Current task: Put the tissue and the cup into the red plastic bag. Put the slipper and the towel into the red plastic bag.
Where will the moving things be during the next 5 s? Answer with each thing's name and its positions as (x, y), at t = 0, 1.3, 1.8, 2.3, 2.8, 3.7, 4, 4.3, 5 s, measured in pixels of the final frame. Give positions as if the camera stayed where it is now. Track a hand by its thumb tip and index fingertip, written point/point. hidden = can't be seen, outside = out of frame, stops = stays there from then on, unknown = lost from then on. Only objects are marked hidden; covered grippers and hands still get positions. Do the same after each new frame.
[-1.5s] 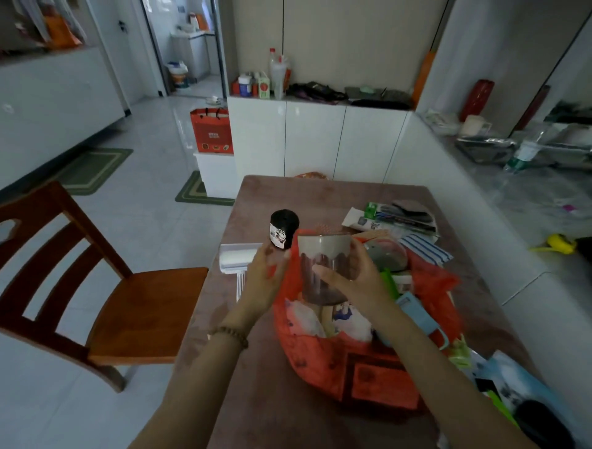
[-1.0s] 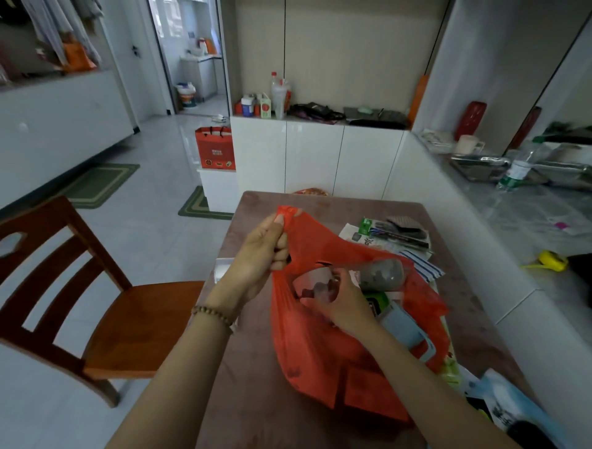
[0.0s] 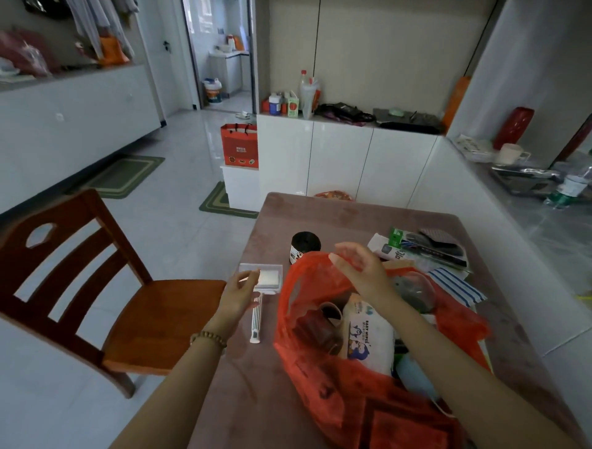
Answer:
red plastic bag: (370, 370) (370, 370) (370, 370) (370, 370) (362, 359) (369, 364) (365, 367) (363, 362) (355, 357)
white lint roller: (262, 280) (260, 247) (271, 180) (388, 253) (356, 311) (356, 311) (335, 298) (329, 286) (329, 286)
black roll of garbage bags: (304, 246) (305, 249) (337, 193) (430, 292) (399, 319) (330, 356) stops
white tissue pack: (369, 335) (369, 335) (369, 335) (369, 335) (369, 335) (371, 323) (372, 337) stops
left hand: (258, 268)/(256, 272) (273, 265)/(255, 254) (286, 195)/(262, 190) (360, 226)/(354, 226) (300, 243)/(313, 238) (311, 263)/(317, 259) (324, 297)/(299, 264) (325, 324)/(283, 266) outside
right hand: (329, 256)/(331, 247) (299, 239)/(307, 241) (342, 184)/(326, 186) (454, 291)/(415, 287) (401, 305)/(380, 317) (347, 312)/(368, 298) (351, 341)/(365, 318) (343, 374)/(353, 349) outside

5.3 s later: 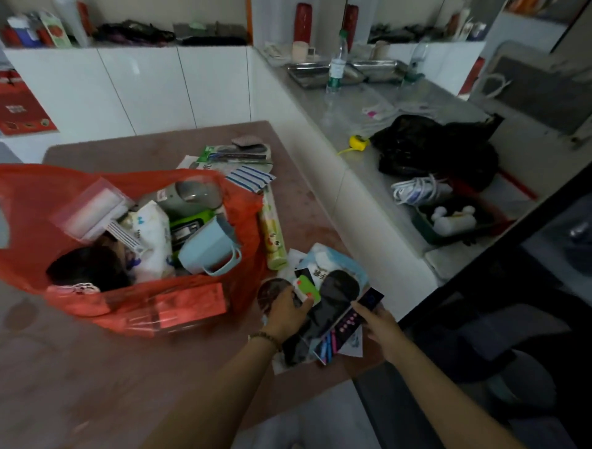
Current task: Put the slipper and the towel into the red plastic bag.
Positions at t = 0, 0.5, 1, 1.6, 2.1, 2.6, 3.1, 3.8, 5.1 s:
red plastic bag: (130, 264) (130, 264) (130, 264) (130, 264) (130, 264) (130, 264) (143, 270) (112, 273) (139, 229)
stack of packaged insoles, gloves and flat packets: (319, 305) (314, 305) (324, 307) (322, 314) (317, 249) (181, 245) (170, 233) (165, 220) (196, 247)
left hand: (316, 297)/(307, 297) (307, 295)/(256, 281) (327, 303)/(298, 290) (317, 302)/(312, 299) (299, 238)/(295, 227) (129, 215)/(108, 213) outside/(4, 216) outside (175, 139)/(164, 135)
right hand: (350, 304)/(357, 302) (321, 292)/(345, 293) (323, 295)/(322, 300) (320, 304)/(332, 293) (320, 234)/(326, 220) (163, 232)/(175, 227) (148, 219)/(175, 220) (75, 240)/(95, 226) (249, 158)/(251, 161)

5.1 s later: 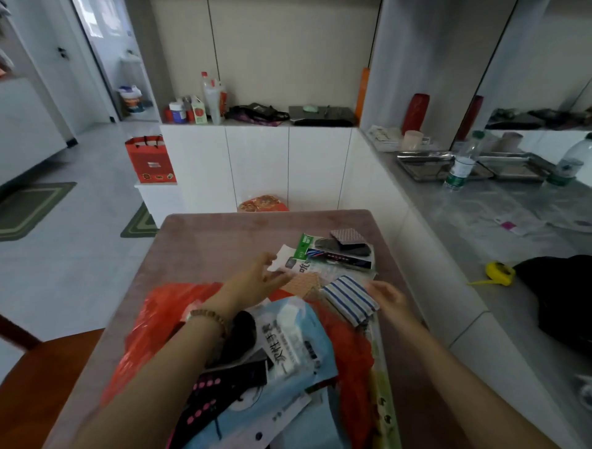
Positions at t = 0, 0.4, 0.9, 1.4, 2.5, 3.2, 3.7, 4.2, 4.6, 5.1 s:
bunch of blue-striped and tan scouring cloths: (349, 299) (332, 297) (332, 296) (326, 258) (309, 236) (305, 228) (307, 213) (244, 261) (193, 307) (214, 339)
purple-grey scouring cloth: (347, 237) (347, 237) (347, 237) (347, 237) (347, 237) (347, 234) (353, 201) (281, 270) (234, 314) (258, 346)
left hand: (293, 272)/(279, 257) (307, 273)/(303, 281) (317, 298)/(321, 287) (301, 257)/(300, 262) (276, 222)/(295, 234) (306, 225)/(305, 236) (307, 214)/(310, 221) (281, 274)/(277, 271) (226, 316)/(239, 310) (252, 353)/(257, 334)
right hand: (366, 290)/(366, 289) (348, 291)/(355, 292) (337, 298)/(346, 291) (332, 261)/(332, 259) (317, 238)/(321, 238) (341, 232)/(361, 239) (364, 209)/(360, 209) (294, 288)/(295, 282) (345, 364)/(324, 395) (363, 407)/(394, 411)

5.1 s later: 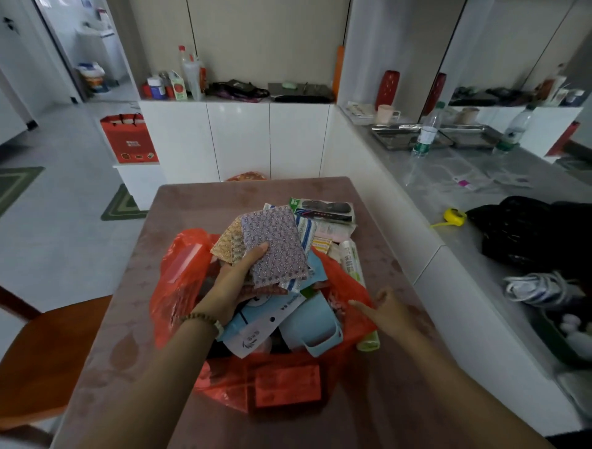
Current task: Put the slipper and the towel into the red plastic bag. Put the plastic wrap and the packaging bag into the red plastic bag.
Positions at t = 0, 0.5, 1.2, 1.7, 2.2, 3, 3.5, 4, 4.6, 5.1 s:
red plastic bag: (259, 333) (265, 335) (265, 335) (264, 316) (264, 316) (264, 316) (266, 341) (260, 336) (262, 331) (269, 299)
bunch of blue-striped and tan scouring cloths: (239, 245) (252, 258) (310, 281) (326, 288) (326, 288) (326, 288) (326, 288) (326, 288) (326, 288) hidden
purple-grey scouring cloth: (274, 244) (288, 263) (333, 278) (326, 256) stops
roll of plastic wrap: (357, 287) (357, 287) (357, 287) (357, 287) (359, 292) (380, 236) (287, 229) (213, 322) (243, 311) (243, 311)
left hand: (271, 246)/(268, 250) (284, 261)/(272, 263) (326, 252)/(303, 241) (335, 225)/(327, 207) (366, 290)/(350, 264) (356, 272)/(340, 253) (173, 272)/(156, 269) (144, 237)/(161, 226) (149, 222)/(169, 212) (154, 152)/(182, 146)
right hand: (349, 301)/(372, 303) (366, 223)/(354, 232) (356, 260)/(339, 257) (379, 274)/(376, 281) (363, 275)/(352, 302) (375, 239)/(371, 243) (289, 245)/(289, 236) (255, 335)/(258, 303) (348, 283)/(354, 291) (340, 133)/(335, 138)

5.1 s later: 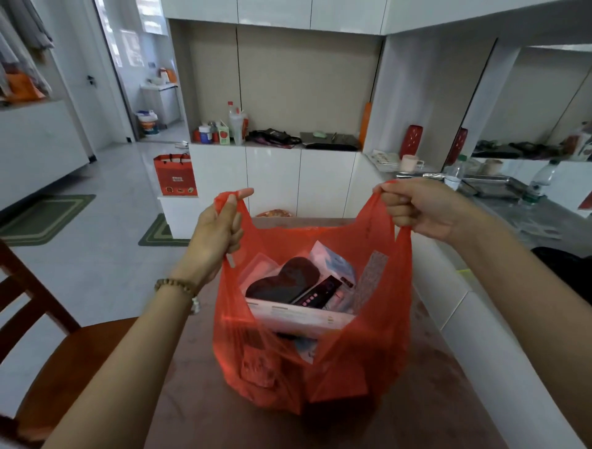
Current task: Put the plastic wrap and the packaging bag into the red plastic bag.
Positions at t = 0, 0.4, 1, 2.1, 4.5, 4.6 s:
red plastic bag: (310, 324) (309, 320) (297, 270) hidden (293, 321) (292, 320)
bundle of green and white packets with insoles: (344, 256) (344, 256) (344, 256) (343, 264) hidden (298, 350)
left hand: (234, 194)/(253, 191) (278, 214)/(282, 234) (300, 183)/(279, 203) (338, 244)/(332, 251) (196, 259)/(202, 237) (192, 251)/(195, 228)
right hand: (379, 187)/(376, 191) (342, 207)/(344, 221) (380, 207)/(369, 221) (350, 253)/(360, 257) unknown

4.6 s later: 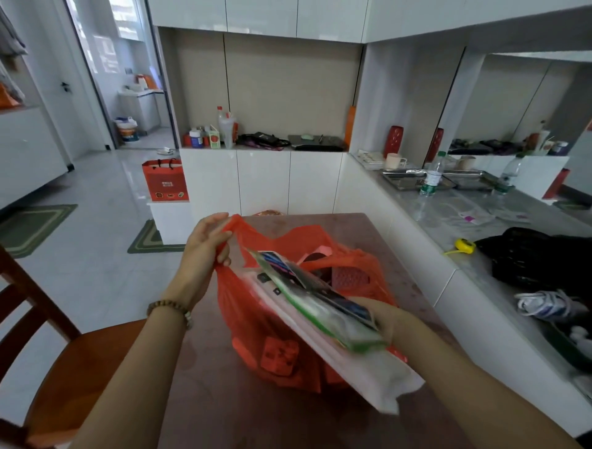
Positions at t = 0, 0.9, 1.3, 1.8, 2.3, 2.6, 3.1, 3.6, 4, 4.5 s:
red plastic bag: (301, 305) (325, 325) (312, 328) stops
bundle of green and white packets with insoles: (324, 315) (305, 270) stops
yellow-striped scouring cloth: (339, 253) (339, 253) (339, 253) (339, 253) (339, 253) (339, 258) (339, 238) (355, 182) (335, 203) (322, 228)
clear bag of cotton swabs: (360, 256) (360, 256) (360, 256) (360, 256) (360, 256) (360, 256) (361, 248) (378, 173) (356, 204) (348, 236)
left hand: (228, 234)/(230, 214) (257, 229)/(246, 201) (254, 181)/(245, 183) (331, 205)/(317, 217) (334, 251)/(321, 259) (339, 268)/(327, 262) (335, 241)/(330, 244) (349, 191)/(351, 192) (350, 211)/(344, 214) (342, 238)/(331, 233)
right hand: (333, 334)/(318, 330) (299, 263)/(307, 274) (334, 237)/(347, 237) (364, 215)/(366, 221) (356, 258)/(361, 269) (348, 264)/(350, 271) (353, 265)/(361, 267) (374, 186)/(367, 192) (356, 222)/(351, 220) (369, 279)/(384, 290)

